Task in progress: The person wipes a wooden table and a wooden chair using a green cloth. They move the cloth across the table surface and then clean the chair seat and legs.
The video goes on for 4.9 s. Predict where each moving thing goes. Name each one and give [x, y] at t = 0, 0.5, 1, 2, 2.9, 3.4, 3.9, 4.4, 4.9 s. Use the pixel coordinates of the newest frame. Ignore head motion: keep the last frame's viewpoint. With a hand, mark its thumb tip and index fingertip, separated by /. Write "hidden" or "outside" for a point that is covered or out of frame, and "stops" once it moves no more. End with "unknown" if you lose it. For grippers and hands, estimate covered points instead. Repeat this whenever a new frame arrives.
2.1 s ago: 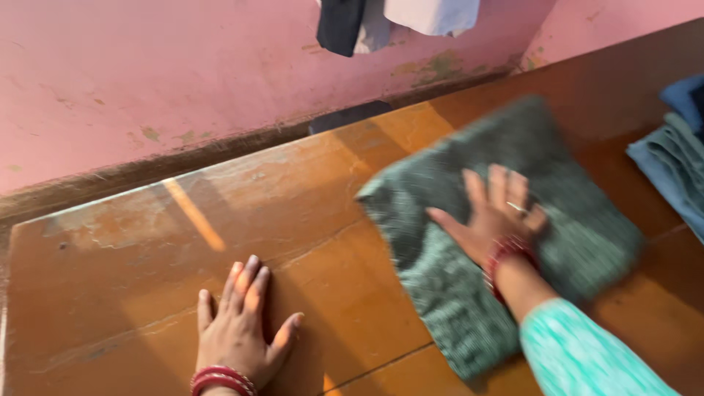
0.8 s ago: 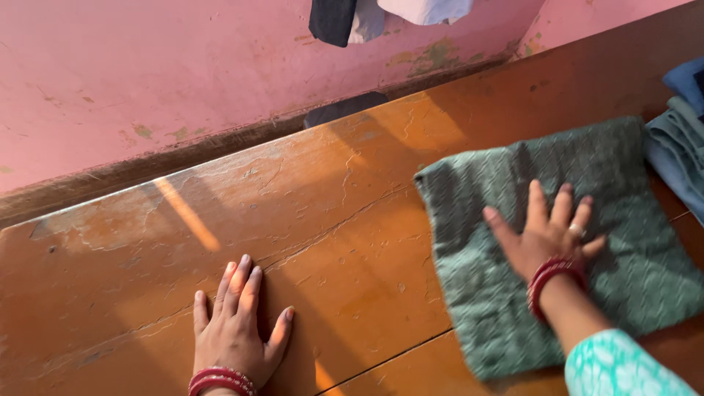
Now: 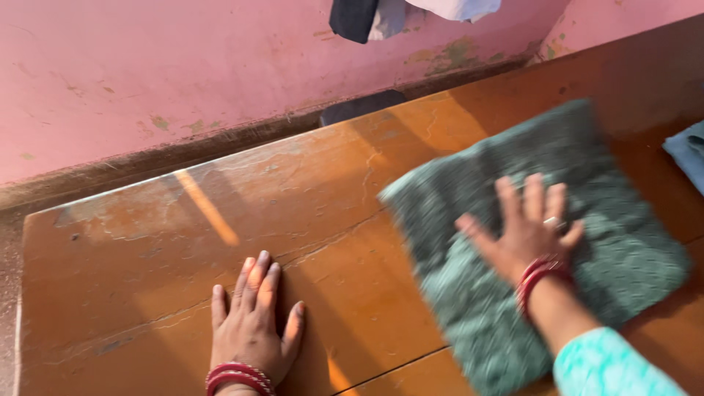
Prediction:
green cloth: [533, 242] [430, 260] [579, 277] hidden [416, 375] [301, 258] [232, 372] [226, 248] [212, 364]
left hand: [297, 305]/[271, 262] [290, 302]/[272, 265] [291, 302]/[275, 263] [293, 301]/[265, 257] outside outside outside outside outside
right hand: [460, 224]/[506, 178] [368, 261]/[400, 200] [540, 242]/[593, 207] unknown

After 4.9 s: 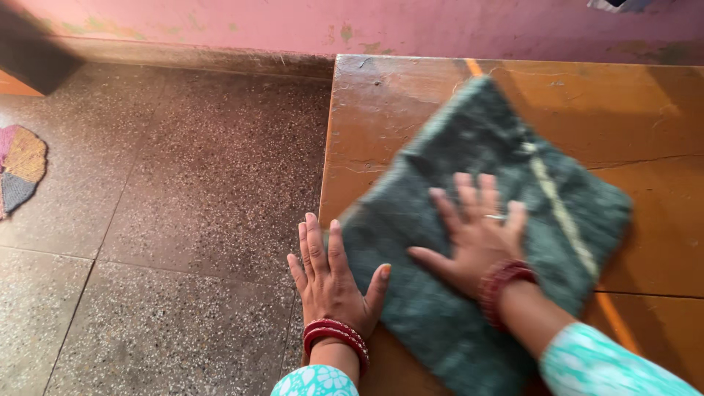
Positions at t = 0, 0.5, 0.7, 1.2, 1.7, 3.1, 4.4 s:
green cloth: [479, 236] [577, 191] [484, 201] [590, 307] [506, 253] outside outside
left hand: [388, 265]/[332, 221] [394, 269]/[331, 221] [394, 273]/[328, 223] [383, 264]/[329, 225] [372, 267]/[311, 225] [427, 373]/[382, 309] [564, 364]/[535, 323]
right hand: [417, 250]/[442, 189] [510, 156]/[571, 134] [417, 191]/[460, 145] [512, 289]/[555, 236] [440, 233]/[489, 196] outside outside

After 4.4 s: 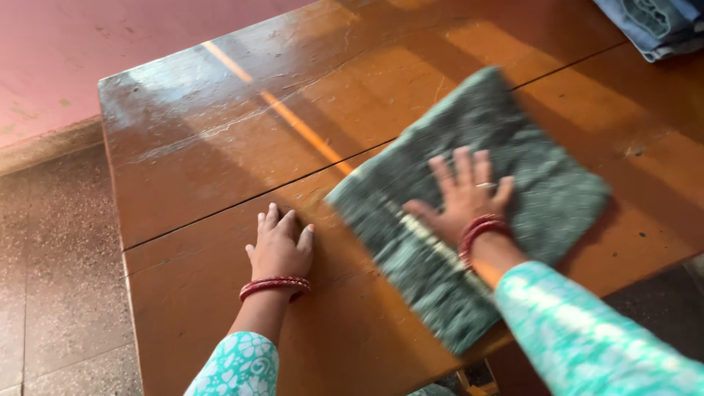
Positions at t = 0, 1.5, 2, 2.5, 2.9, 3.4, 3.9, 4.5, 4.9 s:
green cloth: [471, 207] [622, 206] [592, 163] [574, 213] [524, 145] [465, 73] [511, 91] [419, 68] [467, 96]
left hand: [311, 228]/[292, 211] [388, 165]/[352, 148] [389, 164]/[352, 147] [387, 166]/[351, 148] [385, 164]/[349, 147] stops
right hand: [409, 207]/[438, 158] [565, 171]/[617, 150] [532, 145]/[574, 114] [518, 185]/[567, 163] [469, 136]/[502, 99] [410, 78]/[438, 38] [460, 96]/[491, 57] [369, 72]/[391, 32] [421, 109]/[438, 66]

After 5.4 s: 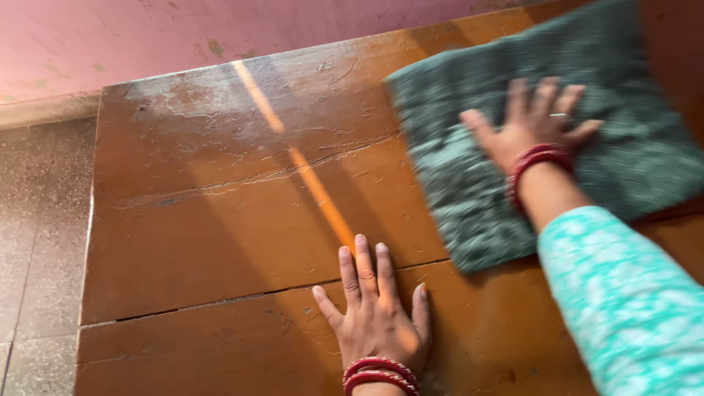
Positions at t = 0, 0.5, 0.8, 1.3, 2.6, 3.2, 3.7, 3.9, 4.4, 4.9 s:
green cloth: [544, 134] [544, 198] [576, 230] [526, 258] [404, 219] [214, 192] [328, 211] [379, 162] [225, 230] [442, 282]
left hand: [417, 288]/[376, 243] [419, 285]/[377, 239] [413, 280]/[370, 241] [338, 274]/[312, 227] [194, 287]/[131, 242] [195, 286]/[122, 241] [178, 277]/[124, 242] [185, 276]/[129, 240] [164, 288]/[113, 255] [126, 330]/[89, 294]
right hand: [469, 117]/[525, 81] [469, 195]/[509, 139] [508, 197]/[571, 164] [454, 224]/[517, 186] [353, 207]/[395, 152] [157, 216]/[177, 150] [280, 213]/[311, 155] [329, 143]/[382, 104] [168, 248]/[195, 179] [362, 255]/[418, 204]

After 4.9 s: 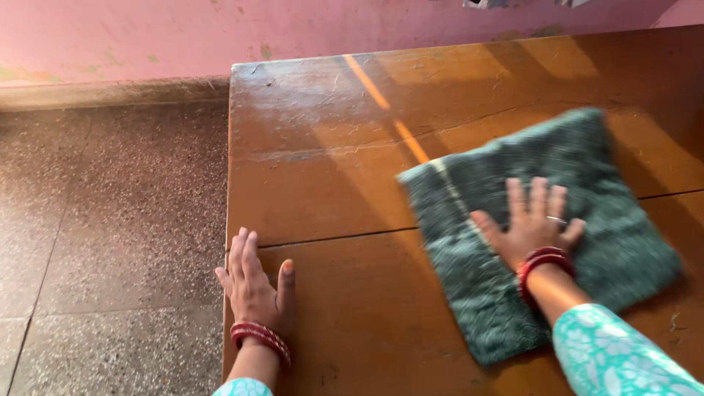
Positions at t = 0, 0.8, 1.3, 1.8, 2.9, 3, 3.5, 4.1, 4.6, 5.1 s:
green cloth: [537, 233] [390, 338] [653, 314] [561, 365] outside outside outside [649, 170] [592, 250] outside
left hand: [291, 258]/[253, 231] [311, 292]/[262, 266] [385, 335]/[333, 299] [384, 340]/[329, 299] [466, 318]/[419, 280] [491, 305]/[444, 263] [530, 299]/[466, 211] [539, 297]/[460, 206] [534, 303]/[465, 209] [505, 367]/[461, 285]
right hand: [470, 213]/[510, 178] outside/[331, 323] [577, 294]/[611, 248] [490, 379]/[531, 307] outside [688, 324]/outside [643, 270]/[689, 222] [582, 161]/[624, 126] [557, 254]/[567, 215] outside/[686, 378]

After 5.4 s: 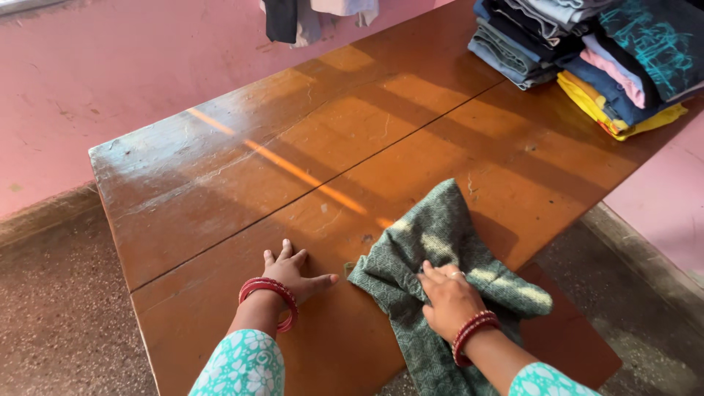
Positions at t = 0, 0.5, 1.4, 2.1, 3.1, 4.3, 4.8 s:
green cloth: [445, 286] [481, 316] outside outside [541, 340] [523, 332] [549, 382]
left hand: [337, 282]/[303, 252] [438, 288]/[384, 285] outside/[650, 383] outside [538, 391]/[536, 356] outside/[515, 374] outside/[516, 393]
right hand: [428, 305]/[419, 271] [497, 344]/[473, 324] outside outside [577, 352]/[560, 328] [523, 360]/[507, 321] outside/[532, 373]

